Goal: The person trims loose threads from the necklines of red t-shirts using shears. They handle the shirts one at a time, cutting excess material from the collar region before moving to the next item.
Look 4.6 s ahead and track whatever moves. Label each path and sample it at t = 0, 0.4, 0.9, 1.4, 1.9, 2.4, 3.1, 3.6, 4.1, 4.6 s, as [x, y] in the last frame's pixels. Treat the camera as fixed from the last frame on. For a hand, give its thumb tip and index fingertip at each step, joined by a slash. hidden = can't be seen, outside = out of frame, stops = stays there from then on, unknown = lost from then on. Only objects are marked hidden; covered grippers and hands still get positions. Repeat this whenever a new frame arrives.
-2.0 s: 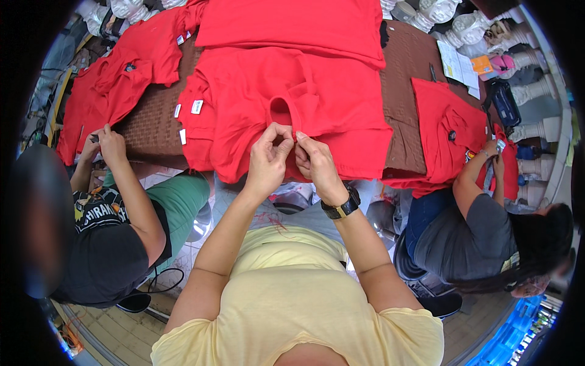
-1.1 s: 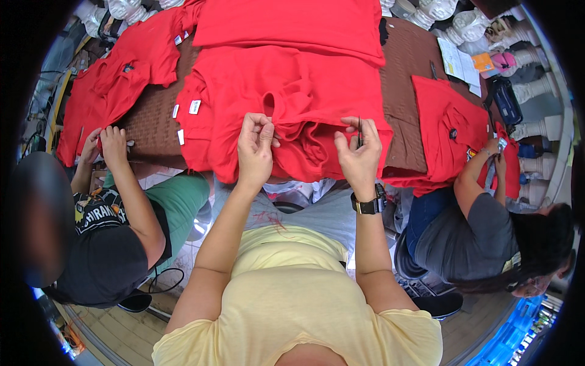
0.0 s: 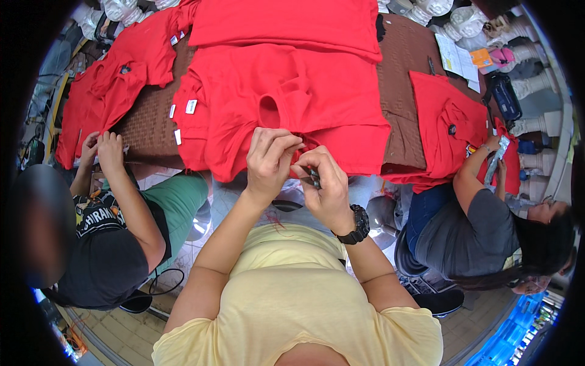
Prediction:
small black thread snips: [313, 176] [305, 155] [313, 149] [309, 175] [323, 150] [315, 167] [312, 156] [314, 145] [318, 138] [322, 141]
left hand: [296, 143]/[295, 138] [284, 144]/[282, 144] [281, 139]/[279, 140] [293, 149]/[299, 144] [285, 170]/[287, 165] [294, 152]/[294, 154] [289, 173]/[287, 170] [285, 138]/[280, 127] [283, 132]/[277, 121] [288, 136]/[285, 134]
right hand: [302, 170]/[306, 162] [309, 141]/[299, 165] [307, 140]/[303, 128] [307, 166]/[303, 151] [300, 148]/[295, 155] [296, 167]/[297, 169] [314, 140]/[312, 167] [298, 138]/[300, 126] [302, 129]/[304, 130] [306, 128]/[309, 131]

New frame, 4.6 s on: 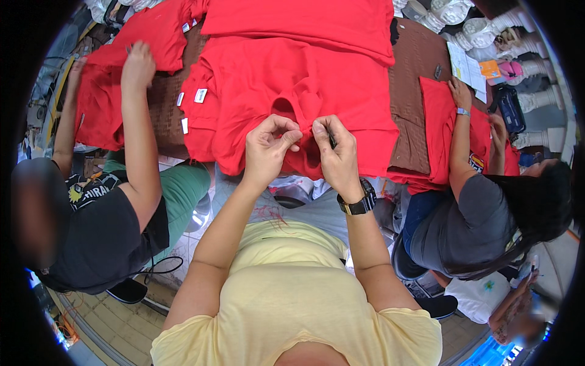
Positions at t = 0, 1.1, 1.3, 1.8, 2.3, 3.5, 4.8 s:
small black thread snips: [331, 139] [311, 156] [318, 159] [298, 154] [306, 157] [351, 131] [335, 157]
left hand: [296, 131]/[294, 129] [291, 142]/[283, 129] [301, 145]/[288, 125] [292, 144]/[287, 143] [294, 157]/[290, 156] [299, 108]/[297, 98] [296, 148]/[295, 146]
right hand: [316, 124]/[318, 128] [315, 139]/[308, 169] [324, 142]/[309, 170] [304, 153]/[298, 172] [313, 145]/[307, 171] [337, 124]/[329, 124] [322, 154]/[327, 140]

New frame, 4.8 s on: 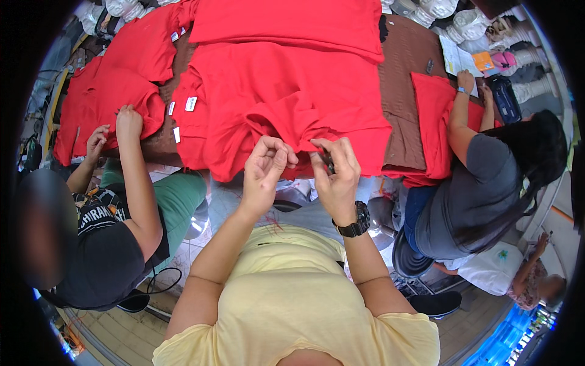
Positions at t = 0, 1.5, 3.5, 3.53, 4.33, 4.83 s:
small black thread snips: [328, 160] [329, 161] [328, 101] [328, 100] [321, 108] hidden
red t-shirt: [294, 108] [292, 108] [291, 93] [291, 93] [292, 85] [300, 45]
left hand: [288, 153]/[287, 150] [305, 180]/[304, 180] [300, 185]/[303, 173] [294, 179]/[295, 167] [233, 79]/[229, 74] [173, 12]/[163, 11]
right hand: [315, 157]/[318, 143] [341, 150]/[329, 175] [300, 106]/[311, 103] [299, 106]/[310, 101] [293, 114]/[309, 95] [461, 44]/[444, 26]

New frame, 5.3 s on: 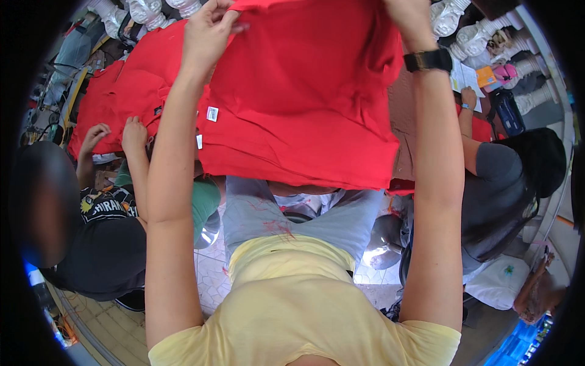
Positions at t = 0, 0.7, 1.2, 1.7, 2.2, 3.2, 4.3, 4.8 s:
small black thread snips: hidden [340, 179] [312, 177] [386, 179] [383, 145] [336, 142] [308, 140] [331, 141]
red t-shirt: [306, 50] [318, 54] stops
red t-shirt: [297, 142] [297, 142] [314, 133] [317, 128] [322, 109] [310, 126] [307, 123] [303, 129]
left hand: [237, 13]/[238, 11] [274, 206]/[274, 202] [276, 152]/[273, 149] [214, 129]/[209, 130] [331, 137]/[348, 102] [299, 133]/[300, 128] [292, 128]/[287, 129] [292, 172]/[292, 165]
right hand: outside [323, 178]/[327, 167] [303, 175]/[310, 161] [378, 177]/[386, 166] [363, 137]/[376, 128] [321, 145]/[327, 130] [306, 143]/[312, 141] [319, 134]/[325, 133]

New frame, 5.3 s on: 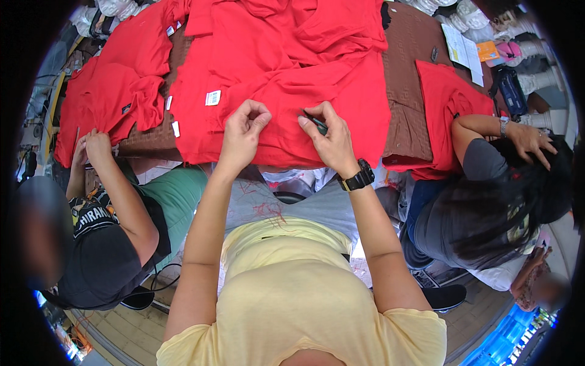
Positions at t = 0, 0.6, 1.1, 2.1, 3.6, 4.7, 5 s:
small black thread snips: [316, 123] [287, 123] [312, 158] [302, 121] [294, 121] [263, 87] [332, 44]
red t-shirt: [285, 106] [286, 102] [282, 108] [286, 101] [284, 102] [279, 99] [276, 82]
left hand: [269, 116]/[268, 115] [272, 124]/[271, 121] [240, 138]/[241, 124] [278, 112]/[275, 102] [266, 119]/[264, 117] [240, 93]/[234, 72] [233, 86]/[227, 72]
right hand: [303, 120]/[311, 116] [286, 125]/[292, 122] [315, 160]/[314, 147] [297, 121]/[309, 112] [287, 122]/[295, 117] [259, 96]/[263, 76] [320, 38]/[338, 32]

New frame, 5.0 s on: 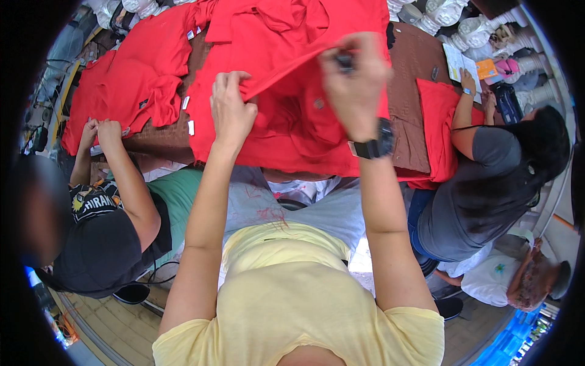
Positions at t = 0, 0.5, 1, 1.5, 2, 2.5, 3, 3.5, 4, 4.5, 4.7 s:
small black thread snips: [344, 60] [325, 89] [391, 129] [316, 144] [314, 143] [294, 161] [283, 164] [285, 163] [305, 143] [303, 146] [293, 154]
red t-shirt: [291, 91] [292, 96] [298, 103] [300, 107] stops
left hand: [250, 93]/[246, 79] [267, 105]/[266, 94] [241, 154]/[241, 144] [282, 152]/[270, 147] [269, 148]/[269, 147] [273, 150]/[270, 149] [272, 150]/[270, 152] [275, 153]/[273, 154] [272, 152]/[264, 150] [266, 154]/[261, 151] [263, 154]/[260, 154]
right hand: [334, 55]/[349, 50] [313, 86]/[307, 70] [370, 134]/[377, 110] [309, 143]/[313, 136] [307, 142]/[309, 135] [300, 144]/[282, 156] [287, 146]/[276, 168] [283, 143]/[280, 164] [289, 148]/[295, 144] [287, 153]/[293, 145] [279, 148]/[283, 156]

